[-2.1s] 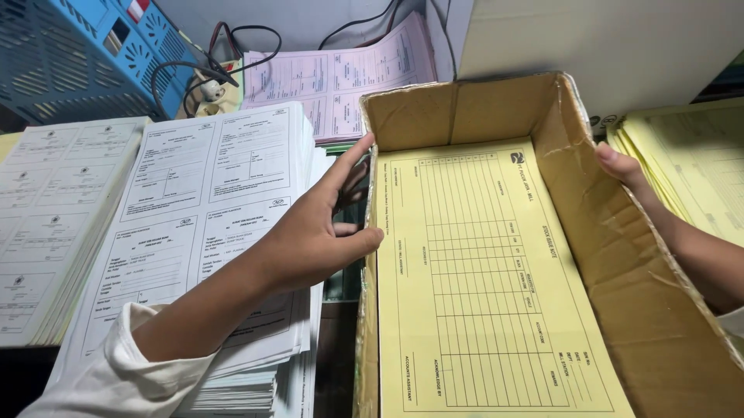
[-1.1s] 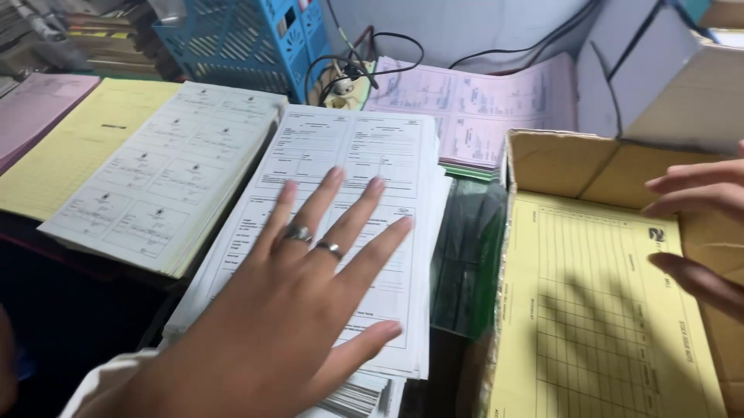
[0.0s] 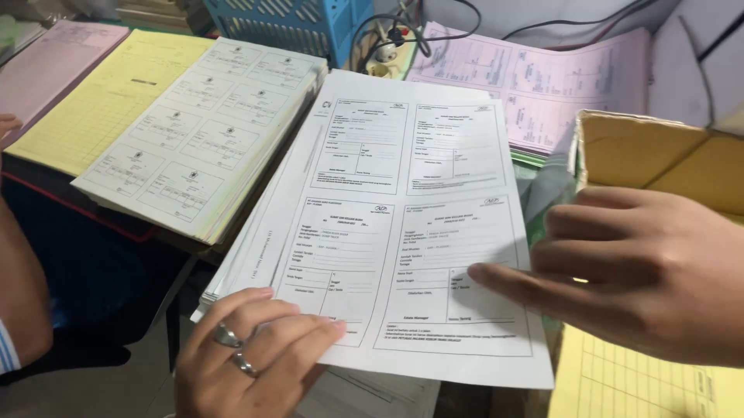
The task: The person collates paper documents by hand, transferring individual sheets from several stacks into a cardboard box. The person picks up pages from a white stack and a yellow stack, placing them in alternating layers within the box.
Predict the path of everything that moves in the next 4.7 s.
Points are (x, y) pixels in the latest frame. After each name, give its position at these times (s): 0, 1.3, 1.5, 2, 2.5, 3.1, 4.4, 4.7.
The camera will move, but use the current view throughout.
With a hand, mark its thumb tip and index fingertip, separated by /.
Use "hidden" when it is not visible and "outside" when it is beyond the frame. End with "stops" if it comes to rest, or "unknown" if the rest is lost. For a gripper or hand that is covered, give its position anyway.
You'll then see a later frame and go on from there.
white four-panel form sheet: (401, 215) (621, 321) (610, 326) (608, 329) (595, 318) (658, 327) (668, 358) (668, 358)
left hand: (341, 330)/(342, 336) outside/(578, 414) outside outside outside (695, 404)/(679, 409) outside outside
right hand: (525, 303)/(470, 265) outside outside outside outside outside outside outside

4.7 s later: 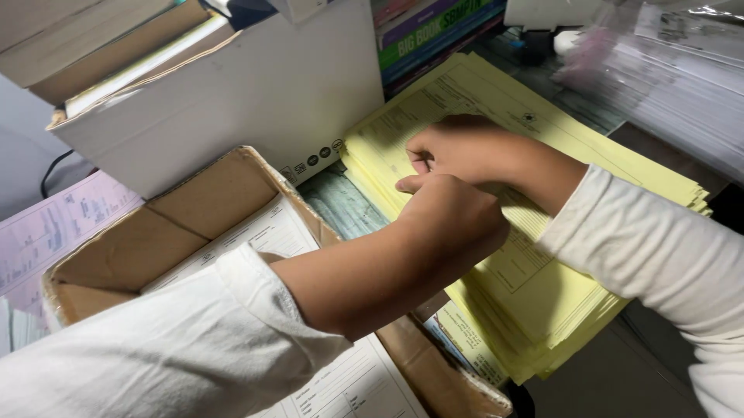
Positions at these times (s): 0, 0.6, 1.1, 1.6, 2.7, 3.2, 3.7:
yellow form sheet with flower logo: (523, 203) (522, 184) (521, 186) (461, 240) (241, 390) (277, 347) (266, 362)
left hand: (454, 227)/(453, 237) (443, 224)/(440, 241) (438, 219)/(439, 231) (354, 234)/(372, 283) outside outside outside
right hand: (414, 188)/(436, 183) (404, 185)/(420, 175) (430, 168)/(424, 181) (406, 172)/(405, 166) (342, 377)/(327, 325) (367, 407)/(324, 398) (288, 163)/(268, 125)

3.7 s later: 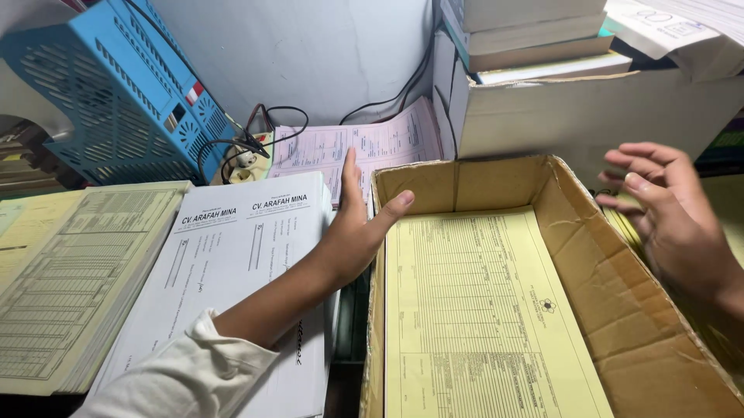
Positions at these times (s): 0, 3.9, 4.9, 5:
open cardboard box: (511, 302) (507, 321) (457, 318) (457, 318)
left hand: (415, 194)/(357, 134) (400, 233)/(386, 201) (236, 407)/(197, 325) (229, 402)/(213, 329)

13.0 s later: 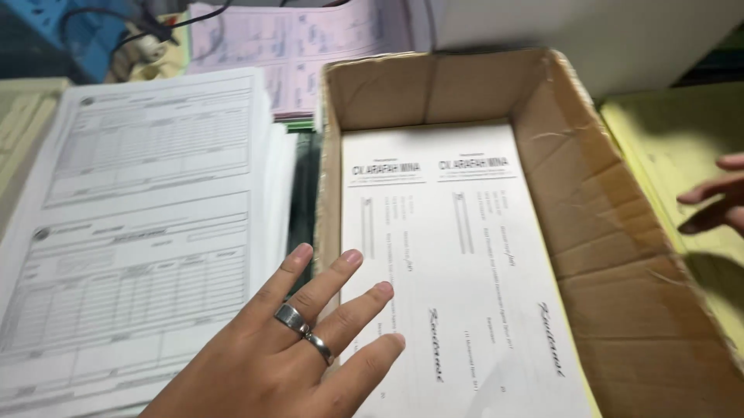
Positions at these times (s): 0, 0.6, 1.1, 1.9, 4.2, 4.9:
left hand: (388, 378)/(390, 356) (514, 341)/(572, 290) (717, 272)/(735, 255) (700, 239)/(698, 233) (681, 241)/(681, 246) (719, 250)/(697, 255)
right hand: outside/(716, 164) (674, 289)/outside outside outside unknown

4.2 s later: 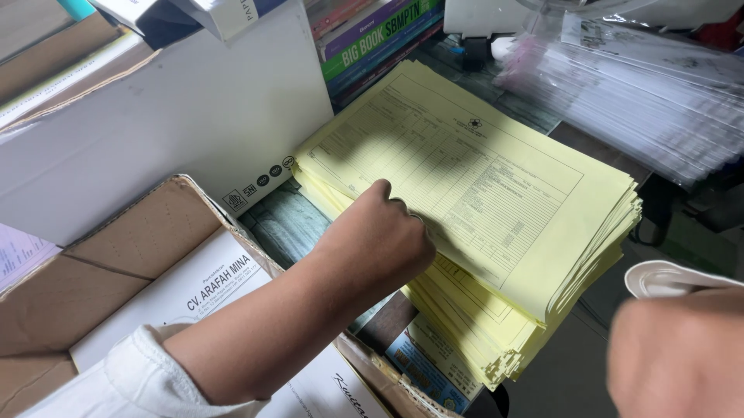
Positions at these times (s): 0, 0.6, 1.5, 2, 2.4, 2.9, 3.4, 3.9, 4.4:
yellow form sheet with flower logo: (465, 186) (453, 211) (453, 218) (280, 355) outside (259, 410) (237, 404) stops
left hand: (390, 251)/(396, 251) (414, 242)/(404, 255) (337, 203)/(356, 202) outside outside outside outside outside outside

